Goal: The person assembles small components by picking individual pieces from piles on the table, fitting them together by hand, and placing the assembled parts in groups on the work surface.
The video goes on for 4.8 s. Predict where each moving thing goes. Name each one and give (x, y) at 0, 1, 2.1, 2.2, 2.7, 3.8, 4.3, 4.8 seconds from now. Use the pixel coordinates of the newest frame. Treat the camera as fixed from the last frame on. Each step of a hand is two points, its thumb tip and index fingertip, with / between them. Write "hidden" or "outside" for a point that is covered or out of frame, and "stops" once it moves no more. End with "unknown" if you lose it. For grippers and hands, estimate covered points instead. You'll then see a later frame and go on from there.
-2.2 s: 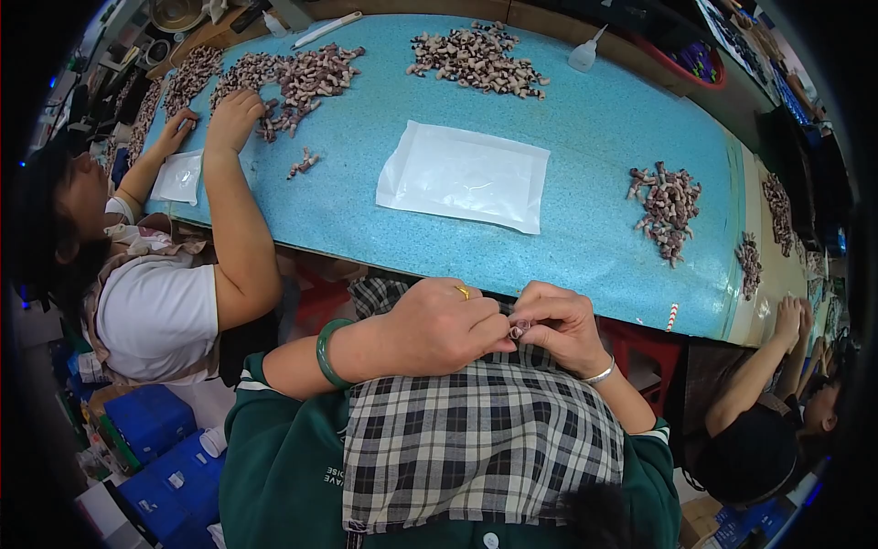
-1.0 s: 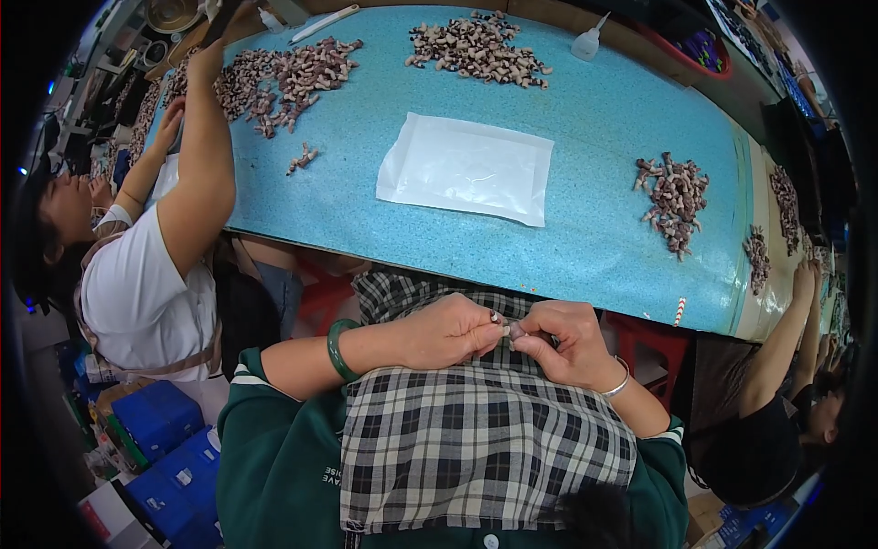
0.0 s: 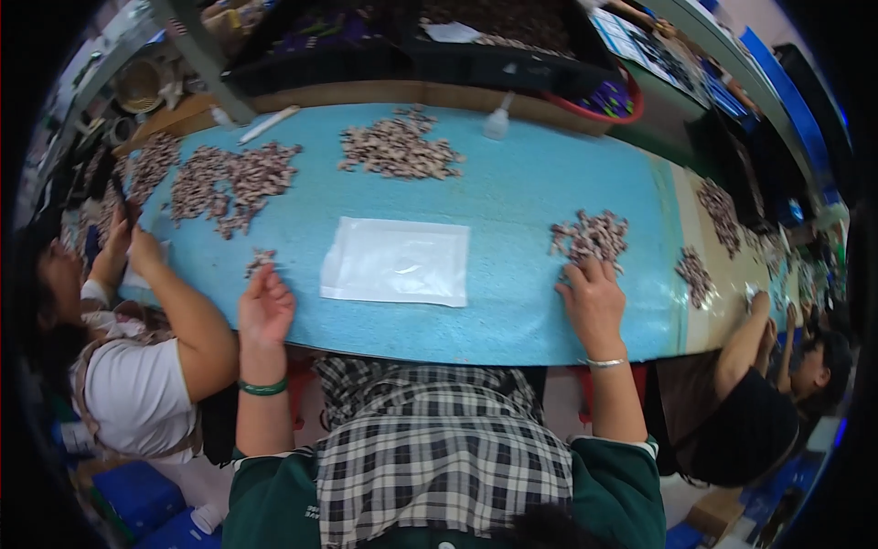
small cream and brown toy part: hidden (407, 190) (351, 301) (355, 303) (389, 318) (418, 344) (431, 368) (444, 378)
small mauve toy part: hidden (511, 286) (429, 263) (428, 264) (413, 314) (441, 343) (446, 372) (457, 381)
left hand: (261, 266)/(270, 263) (402, 196)/(400, 189) (345, 304)/(350, 300) (351, 308)/(353, 302) (384, 322)/(390, 317) (419, 346)/(421, 347) (433, 378)/(417, 382) (446, 387)/(426, 389)
right hand: (568, 286)/(574, 276) (515, 297)/(514, 283) (436, 268)/(436, 262) (434, 270)/(435, 264) (416, 318)/(412, 313) (443, 350)/(438, 341) (447, 379)/(446, 373) (457, 389)/(459, 383)

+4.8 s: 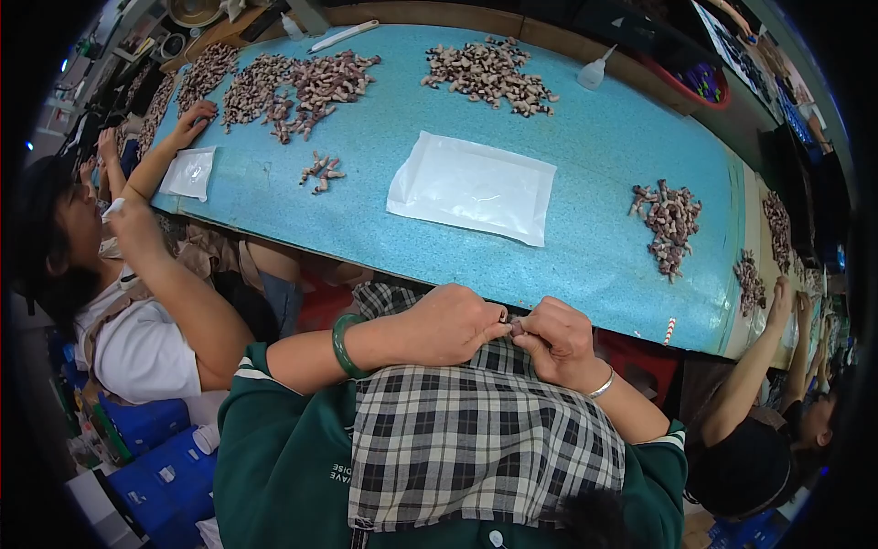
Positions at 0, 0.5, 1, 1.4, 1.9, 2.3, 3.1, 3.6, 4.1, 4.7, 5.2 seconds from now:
small cream and brown toy part: (503, 321) (501, 323) (501, 324) (500, 323) (475, 276) (315, 172) hidden hidden hidden hidden hidden
small mauve toy part: (517, 327) (514, 329) (513, 330) (512, 329) (495, 282) (321, 162) hidden hidden hidden hidden hidden
small cream and brown toy part: hidden hidden hidden hidden hidden hidden hidden hidden (471, 144) (439, 211) (429, 227)
small mauve toy part: hidden hidden hidden hidden hidden hidden (601, 232) (614, 236) (613, 241) (531, 220) (510, 197)
left hand: (504, 332)/(481, 331) (502, 335)/(478, 334) (504, 336)/(477, 336) (504, 335)/(476, 337) (471, 278)/(464, 295) (313, 172)/(328, 171) (487, 109)/(496, 104) (476, 81)/(477, 74) (466, 130)/(471, 126) (427, 207)/(440, 201) (422, 231)/(428, 225)
right hand: (515, 336)/(520, 330) (512, 339)/(517, 334) (512, 341)/(519, 335) (511, 339)/(518, 334) (529, 294)/(534, 279) (628, 212)/(641, 201) (604, 229)/(609, 230) (632, 240)/(630, 232) (616, 253)/(621, 241) (534, 227)/(531, 216) (516, 205)/(516, 198)

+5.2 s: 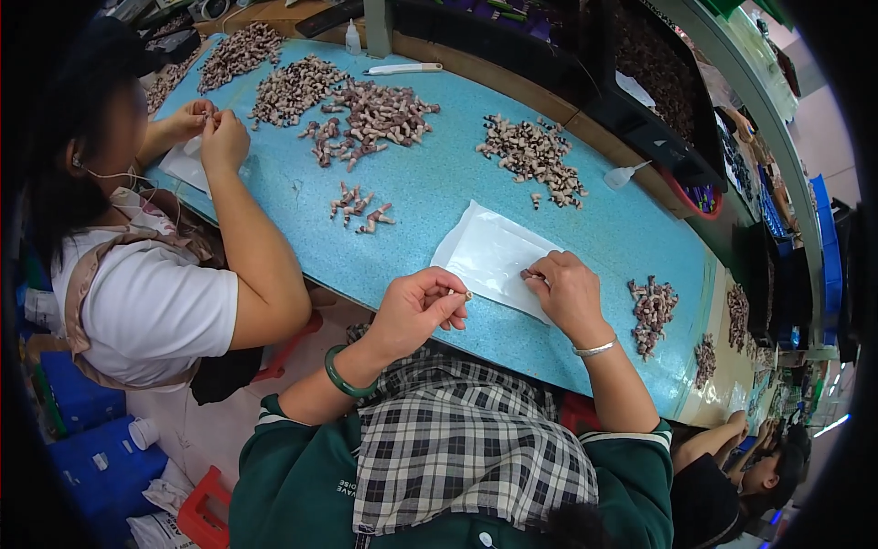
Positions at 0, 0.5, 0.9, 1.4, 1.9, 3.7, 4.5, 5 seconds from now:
small cream and brown toy part: (465, 295) (494, 322) (503, 338) (503, 355) (505, 364) (497, 394) (453, 294) hidden
small mauve toy part: (528, 274) (524, 325) (520, 341) (516, 355) (519, 370) (506, 399) (469, 300) hidden
left hand: (459, 297)/(464, 293) (487, 322)/(496, 319) (494, 339)/(502, 338) (497, 352)/(501, 350) (509, 375)/(489, 375) (500, 403)/(476, 399) (454, 302)/(443, 324) (389, 203)/(396, 199)
right hand: (532, 282)/(533, 276) (525, 332)/(524, 324) (519, 351)/(521, 341) (513, 363)/(519, 356) (517, 377)/(517, 369) (504, 406)/(509, 402) (564, 339)/(573, 323) (629, 289)/(631, 287)

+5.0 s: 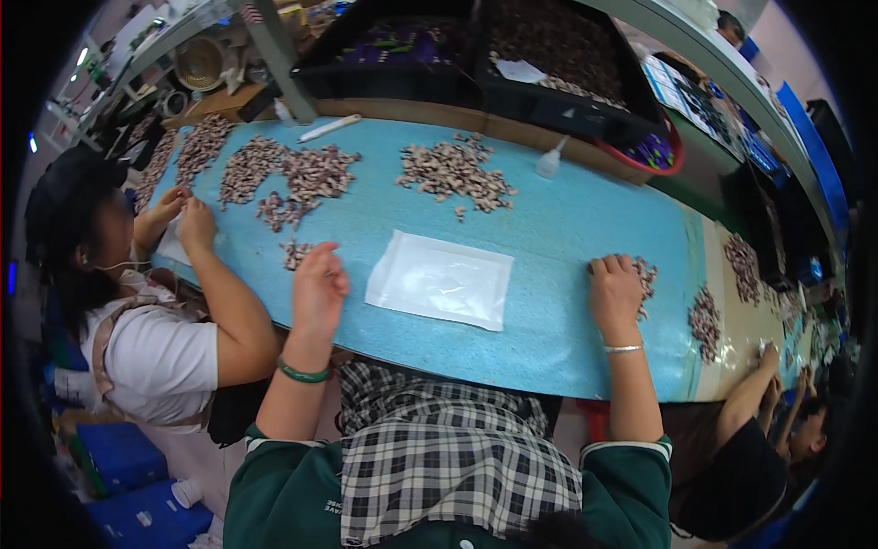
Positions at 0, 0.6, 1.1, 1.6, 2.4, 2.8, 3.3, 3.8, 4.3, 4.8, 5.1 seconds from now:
small cream and brown toy part: hidden hidden (425, 291) (397, 314) (438, 342) (444, 361) (454, 371) (460, 398) (463, 402) (451, 382) (331, 272)
small mauve toy part: hidden (542, 301) (488, 299) (466, 286) (460, 341) (459, 362) (472, 374) (470, 400) (473, 405) (466, 387) (345, 264)
left hand: (326, 251)/(333, 245) (450, 215)/(450, 207) (422, 294)/(424, 291) (395, 320)/(399, 314) (434, 348)/(441, 342) (440, 360)/(444, 357) (459, 379)/(448, 384) (461, 407)/(442, 407) (467, 412)/(446, 411) (454, 394)/(443, 399) (332, 274)/(347, 289)
right hand: (595, 274)/(596, 271) (546, 307)/(547, 300) (493, 308)/(492, 302) (469, 293)/(471, 285) (463, 349)/(462, 342) (460, 367)/(461, 361) (473, 379)/(473, 372) (469, 406)/(473, 400) (474, 410)/(477, 406) (470, 397)/(470, 386) (607, 301)/(601, 291)

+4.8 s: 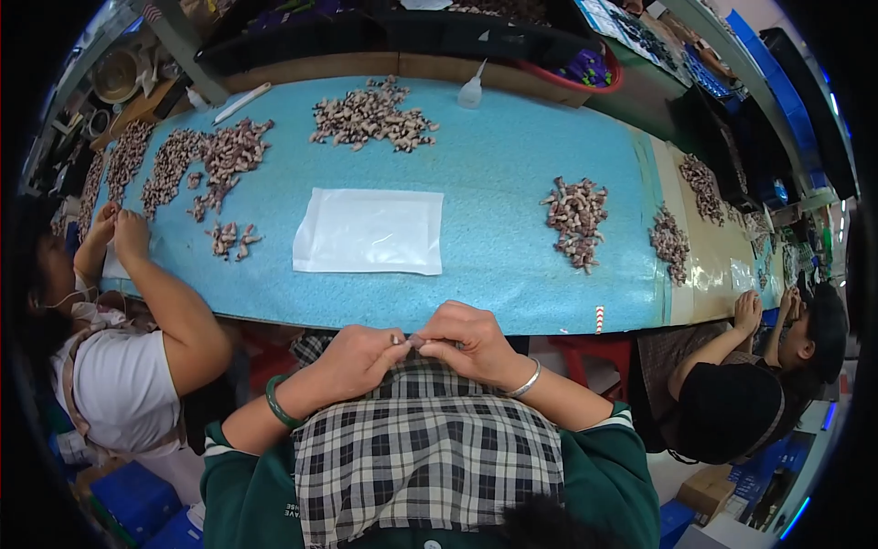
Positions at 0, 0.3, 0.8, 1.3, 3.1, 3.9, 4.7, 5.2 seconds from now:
small cream and brown toy part: (401, 339) (259, 247) hidden hidden hidden hidden hidden hidden
small mauve toy part: (416, 342) (272, 235) hidden hidden hidden hidden hidden hidden
small cream and brown toy part: hidden hidden hidden hidden (350, 270) (328, 284) (371, 310) (383, 322)
small mauve toy part: hidden hidden hidden hidden (481, 240) (399, 234) (392, 303) (402, 320)
left hand: (405, 351)/(395, 359) (261, 249)/(279, 261) (298, 211)/(307, 206) (359, 157)/(357, 150) (348, 275)/(352, 270) (325, 292)/(328, 283) (368, 313)/(375, 307) (376, 324)/(382, 319)
right hand: (422, 352)/(420, 340) (558, 229)/(549, 219) (538, 221)/(538, 214) (499, 238)/(495, 231) (485, 247)/(481, 238) (408, 238)/(406, 232) (396, 311)/(394, 303) (408, 330)/(402, 321)

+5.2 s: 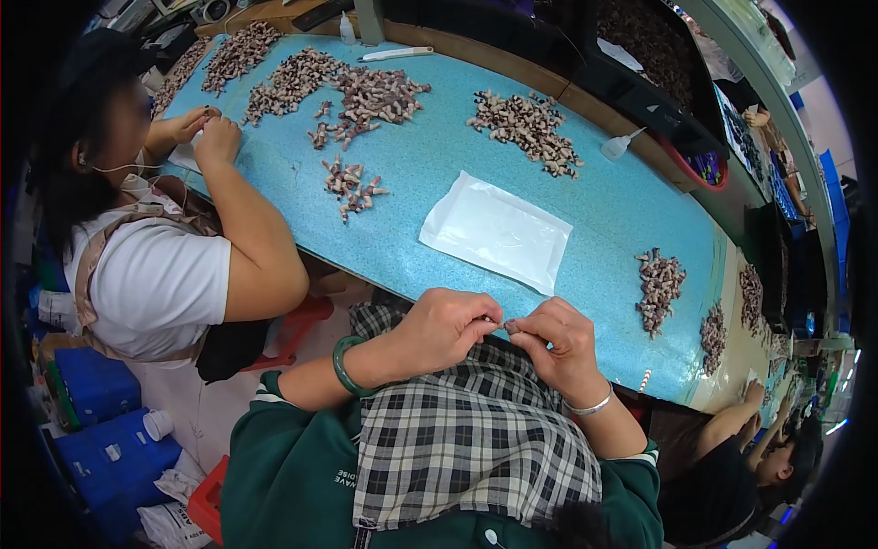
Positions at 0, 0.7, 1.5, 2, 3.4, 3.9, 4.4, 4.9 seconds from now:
small cream and brown toy part: (494, 323) (499, 334) (496, 367) (497, 367) hidden hidden hidden hidden
small mauve toy part: (512, 327) (517, 338) (507, 371) (508, 370) hidden hidden hidden hidden
small mauve toy part: hidden hidden hidden hidden hidden (583, 296) (582, 294) (540, 267)
left hand: (488, 322)/(494, 320) (501, 345)/(491, 346) (496, 379)/(476, 374) (497, 379)/(474, 376) (360, 185)/(373, 182) (516, 155)/(531, 153) (532, 163)/(537, 158) (490, 226)/(494, 226)
right hand: (513, 337)/(513, 328) (512, 346)/(515, 337) (505, 379)/(510, 371) (505, 378)/(511, 372) (637, 308)/(639, 303) (585, 303)/(587, 295) (584, 303)/(586, 291) (542, 276)/(542, 266)

